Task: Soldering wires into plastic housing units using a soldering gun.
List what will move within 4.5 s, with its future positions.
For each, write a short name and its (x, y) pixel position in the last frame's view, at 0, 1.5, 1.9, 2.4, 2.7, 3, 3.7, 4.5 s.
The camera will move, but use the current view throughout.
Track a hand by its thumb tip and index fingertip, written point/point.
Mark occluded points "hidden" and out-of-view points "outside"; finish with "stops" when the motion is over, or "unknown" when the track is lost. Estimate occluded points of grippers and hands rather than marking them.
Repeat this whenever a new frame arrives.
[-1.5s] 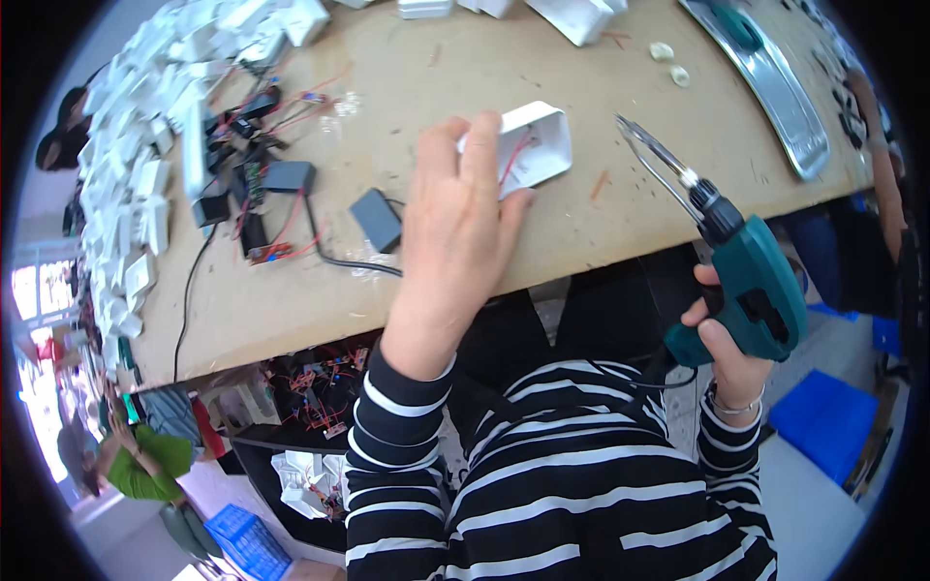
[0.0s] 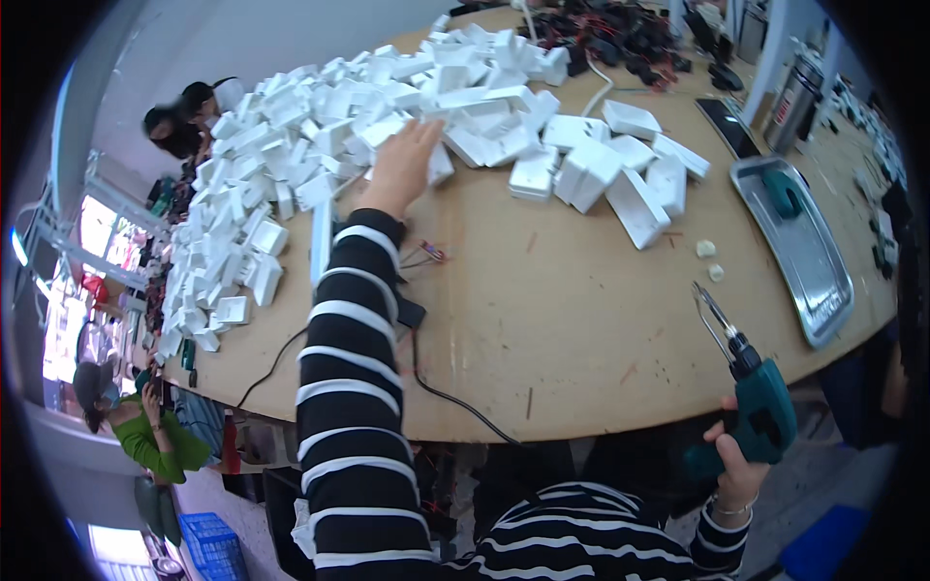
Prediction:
green soldering gun: (759, 399) (761, 428) (756, 430) (741, 400) (729, 393) (685, 357) (676, 355) (666, 352)
white plastic housing: (434, 160) (562, 347) (562, 347) (562, 347) (562, 347) (562, 347) (562, 347) (569, 335)
black box with circuit board and red wires: (408, 312) (408, 312) (402, 308) (377, 328) (300, 357) (418, 391) (458, 412) (455, 416)
black box with circuit board and red wires: hidden hidden hidden (348, 340) (363, 353) stops
left hand: (415, 152)/(436, 123) (348, 341)/(349, 330) (419, 355)/(407, 346) (272, 329)/(283, 329) (235, 320)/(246, 322) (503, 378)/(506, 372) (564, 385)/(567, 380) (557, 348)/(556, 340)
right hand: (720, 435)/(747, 387) (717, 464)/(748, 406) (710, 467)/(743, 406) (702, 448)/(720, 381) (694, 440)/(705, 376) (657, 400)/(652, 337) unknown

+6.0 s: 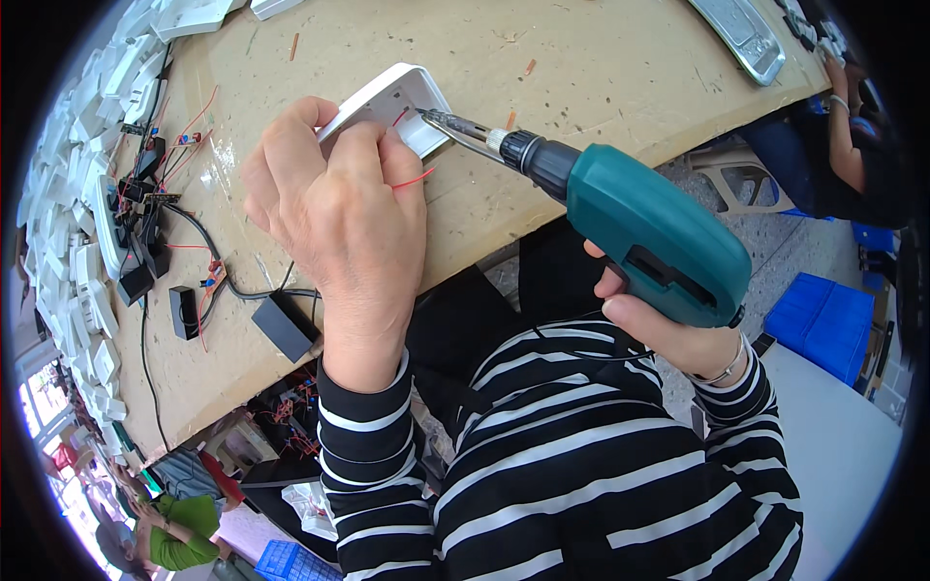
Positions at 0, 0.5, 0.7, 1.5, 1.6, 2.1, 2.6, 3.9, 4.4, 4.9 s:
green soldering gun: (647, 229) (639, 210) (637, 210) (636, 210) (636, 211) (643, 210) (644, 211) (726, 235) (734, 218) (731, 216)
white plastic housing: (387, 116) (386, 115) (387, 113) (386, 114) (385, 114) (386, 112) (385, 113) (386, 114) (379, 131) (374, 132)
left hand: (380, 141)/(374, 139) (378, 142)/(372, 136) (378, 141)/(371, 135) (376, 143)/(370, 140) (376, 143)/(369, 136) (377, 142)/(371, 136) (376, 140)/(369, 138) (379, 143)/(371, 135) (409, 206)/(395, 177) (412, 207)/(409, 175)
right hand: (605, 302)/(607, 235) (603, 288)/(605, 217) (606, 287)/(609, 211) (603, 286)/(608, 200) (607, 287)/(610, 205) (606, 289)/(610, 215) (606, 291)/(610, 217) (654, 336)/(656, 208) (666, 311)/(675, 181) (665, 306)/(671, 178)

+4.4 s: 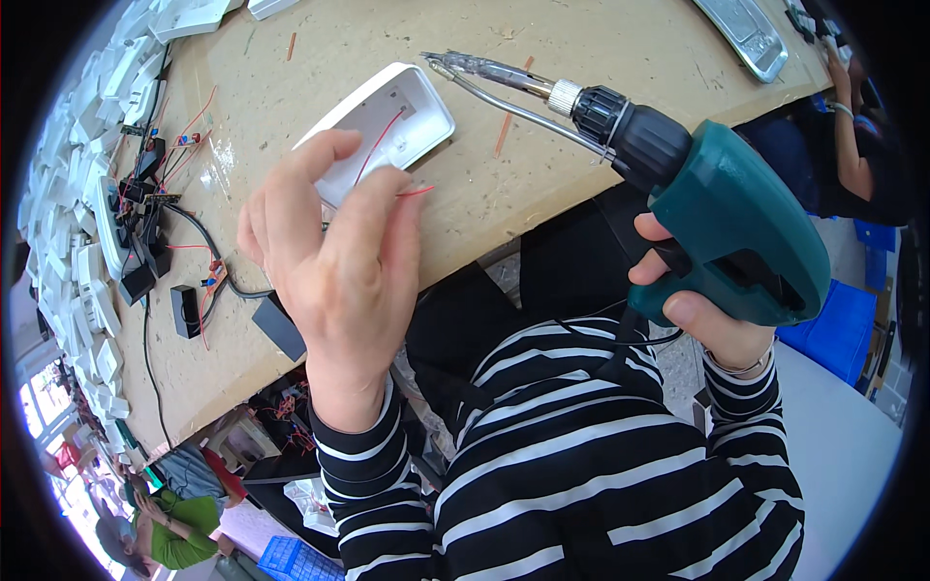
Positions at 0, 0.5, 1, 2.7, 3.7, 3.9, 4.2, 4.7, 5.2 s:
green soldering gun: (734, 218) (731, 216) (717, 241) (650, 203) (646, 196) (644, 198) (649, 197) stops
white plastic housing: (378, 131) (372, 132) (382, 118) (392, 110) stops
black box with circuit board and red wires: (279, 325) (287, 325) (298, 324) stops
left hand: (408, 204)/(393, 176) (411, 205)/(407, 175) (386, 137)/(373, 132) (383, 127)/(380, 118) stops
right hand: (665, 310)/(675, 180) (663, 306)/(670, 177) (657, 322)/(660, 212) (608, 275)/(613, 193) (617, 275)/(618, 177) (616, 274)/(619, 177) (617, 275)/(622, 178) (613, 275)/(618, 186) (611, 274)/(616, 185)

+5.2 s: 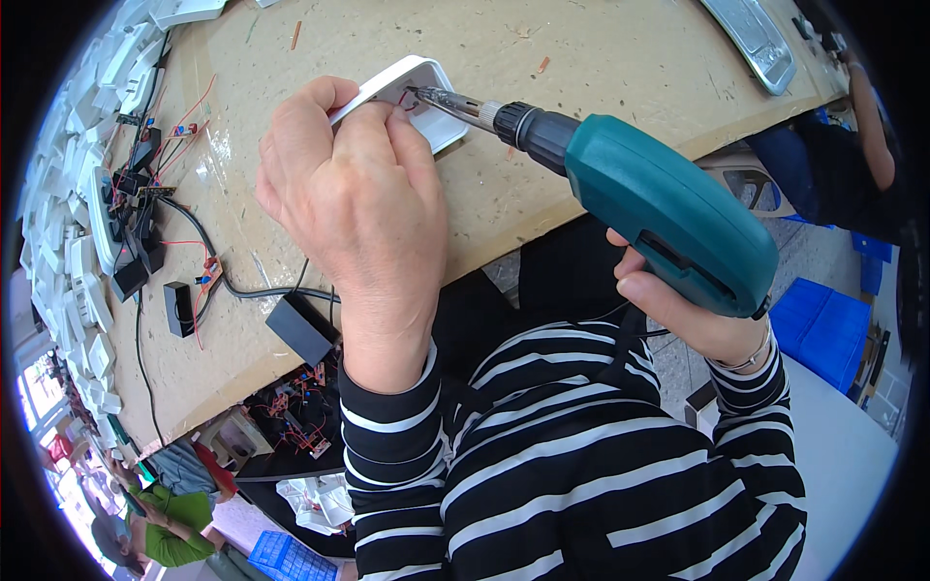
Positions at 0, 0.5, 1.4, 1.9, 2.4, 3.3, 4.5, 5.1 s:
green soldering gun: (664, 209) (666, 214) (691, 232) (777, 190) (767, 156) (765, 190) (760, 95) (777, 149)
white plastic housing: (400, 105) (401, 103) (401, 99) (453, 94) (434, 85) (391, 115) (278, 520) hidden
black box with circuit board and red wires: (302, 327) (303, 324) (303, 321) (345, 294) (344, 289) (298, 336) hidden hidden
left hand: (393, 122)/(387, 113) (390, 121)/(385, 112) (391, 114)/(386, 106) (425, 115)/(417, 117) (434, 113)/(427, 115) (382, 123)/(370, 114) (292, 526)/(266, 516) (143, 153)/(144, 128)
right hand: (621, 283)/(629, 194) (623, 284)/(632, 199) (633, 295)/(650, 211) (725, 248)/(731, 167) (739, 206)/(733, 141) (722, 245)/(720, 155) (735, 159)/(709, 78) (748, 202)/(737, 123)

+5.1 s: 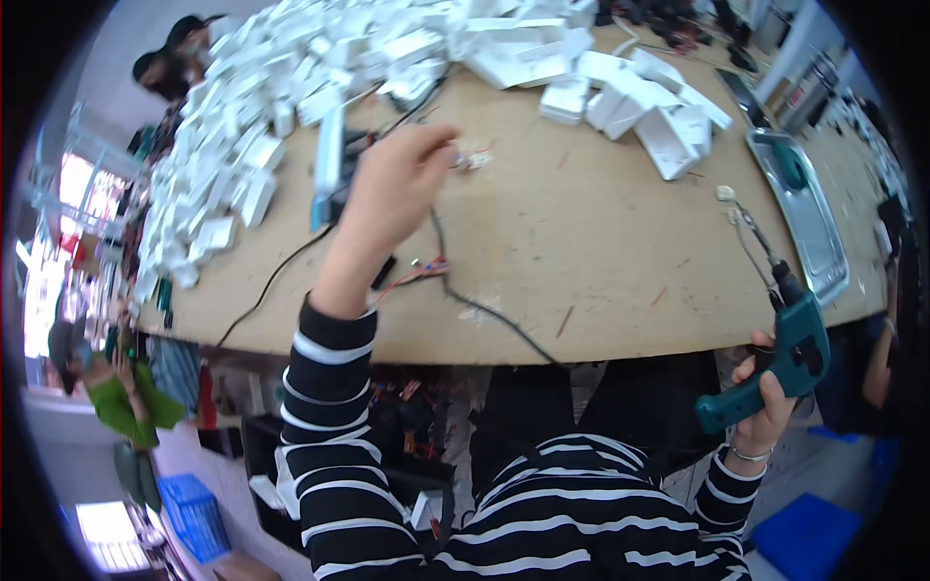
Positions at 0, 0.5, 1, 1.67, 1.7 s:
green soldering gun: (796, 341) (797, 351) (794, 348) (800, 362) (799, 360)
white plastic housing: (564, 100) (558, 92) (595, 261) (600, 250) (600, 250)
left hand: (446, 152)/(449, 135) (568, 107)/(539, 81) (586, 246)/(584, 243) (479, 239)/(466, 230) (441, 245)/(429, 243)
right hand: (767, 372)/(778, 323) (767, 376)/(778, 333) (765, 378)/(774, 329) (767, 392)/(778, 338) (768, 392)/(779, 338)

